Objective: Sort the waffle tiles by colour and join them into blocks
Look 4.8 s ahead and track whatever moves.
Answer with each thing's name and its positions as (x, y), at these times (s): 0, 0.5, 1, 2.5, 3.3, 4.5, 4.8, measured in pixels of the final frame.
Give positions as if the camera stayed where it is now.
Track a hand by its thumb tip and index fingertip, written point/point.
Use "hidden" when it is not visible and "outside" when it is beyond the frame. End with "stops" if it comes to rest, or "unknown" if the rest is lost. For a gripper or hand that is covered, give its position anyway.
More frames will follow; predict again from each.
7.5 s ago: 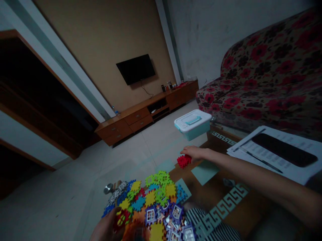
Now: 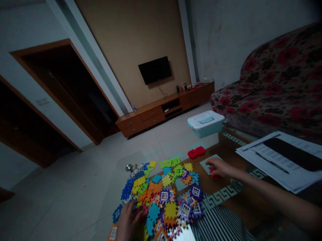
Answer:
red waffle tile: (213, 173) (215, 176) (200, 149) (201, 150) (201, 150) (201, 150) hidden
red waffle tile with window holes: hidden hidden (154, 184) (193, 153) stops
red waffle tile: hidden hidden hidden hidden hidden (160, 174) (196, 147)
red waffle tile: hidden hidden hidden hidden hidden (157, 199) (152, 191)
right hand: (214, 174)/(207, 166) (223, 179)/(212, 172) (208, 153)/(200, 148) (164, 201)/(164, 201) (154, 208)/(153, 192) (157, 182)/(155, 177) (195, 152)/(190, 148)

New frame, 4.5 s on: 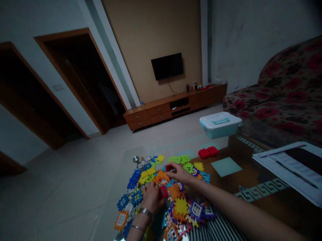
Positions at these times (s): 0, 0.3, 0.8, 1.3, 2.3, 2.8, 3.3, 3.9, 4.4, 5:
red waffle tile: (169, 169) (207, 147) (210, 148) (213, 150) stops
red waffle tile: (164, 192) (160, 184) (159, 180) (187, 159) (204, 153) stops
orange waffle tile: (174, 191) (174, 191) (174, 191) (174, 191) (174, 191) (174, 191) (174, 191) (174, 191) (188, 193) (211, 195)
left hand: (161, 198)/(160, 194) (160, 189)/(159, 188) (160, 183)/(158, 185) (190, 162)/(188, 159) (188, 211)/(188, 198) outside/(163, 225) outside/(172, 229) outside/(179, 235) outside/(171, 236) (170, 217)/(166, 196)
right hand: (167, 175)/(164, 170) (208, 151)/(202, 146) (215, 150)/(206, 146) (237, 154)/(231, 152) (240, 155)/(234, 156) (192, 176)/(189, 170) (185, 217)/(180, 212) (176, 196)/(170, 195) (159, 197)/(155, 190) (209, 191)/(201, 189)

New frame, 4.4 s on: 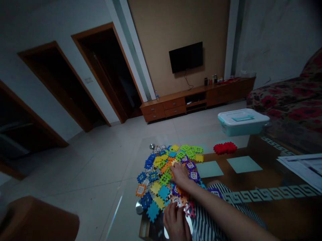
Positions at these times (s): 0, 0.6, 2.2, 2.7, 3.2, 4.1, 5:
orange waffle tile: (194, 180) (223, 185) (229, 188) (229, 188) (231, 188) (237, 158) (236, 157)
orange waffle tile: hidden hidden (173, 218) hidden hidden (226, 160) (224, 159)
orange waffle tile: hidden hidden hidden (222, 178) (228, 186) (236, 157) (236, 156)
left hand: (179, 216)/(183, 208) (183, 194)/(180, 178) (175, 222)/(165, 209) unknown
right hand: (174, 178)/(170, 172) (222, 181)/(214, 178) (187, 203)/(177, 193) (225, 182)/(214, 173) (230, 193)/(219, 181) (235, 160)/(229, 155) (171, 164)/(167, 163)

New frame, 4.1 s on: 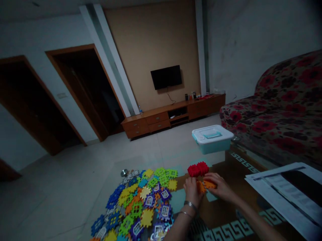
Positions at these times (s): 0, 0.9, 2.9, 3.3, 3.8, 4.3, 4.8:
orange waffle tile: hidden hidden (123, 198) (187, 186) (198, 181) (198, 186) (198, 186)
left hand: (203, 195)/(198, 181) (131, 222)/(134, 216) (124, 200)/(122, 191) (185, 192)/(187, 182) (197, 190)/(197, 176) (170, 197)/(175, 189) (142, 204)/(144, 195)
right hand: (209, 187)/(204, 181) (139, 202)/(135, 200) (136, 215)/(136, 199) (211, 185)/(204, 175) (208, 183)/(200, 175) (203, 187)/(196, 181) (149, 191)/(145, 190)

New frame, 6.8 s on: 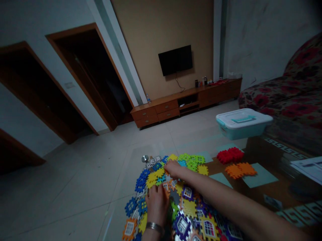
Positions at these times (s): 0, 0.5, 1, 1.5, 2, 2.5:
orange waffle tile: (167, 172) (171, 166) (250, 164) (244, 163) stops
orange waffle tile: (166, 187) (168, 197) (232, 167) stops
left hand: (164, 200)/(163, 186) (165, 198)/(162, 186) (233, 173)/(228, 162) (232, 170)/(229, 162) (232, 172)/(230, 163) (234, 177)/(230, 169)
right hand: (171, 174)/(167, 172) (174, 175)/(169, 165) (263, 172)/(245, 159) (248, 167)/(236, 157) (251, 170)/(243, 159) (249, 171)/(243, 159)

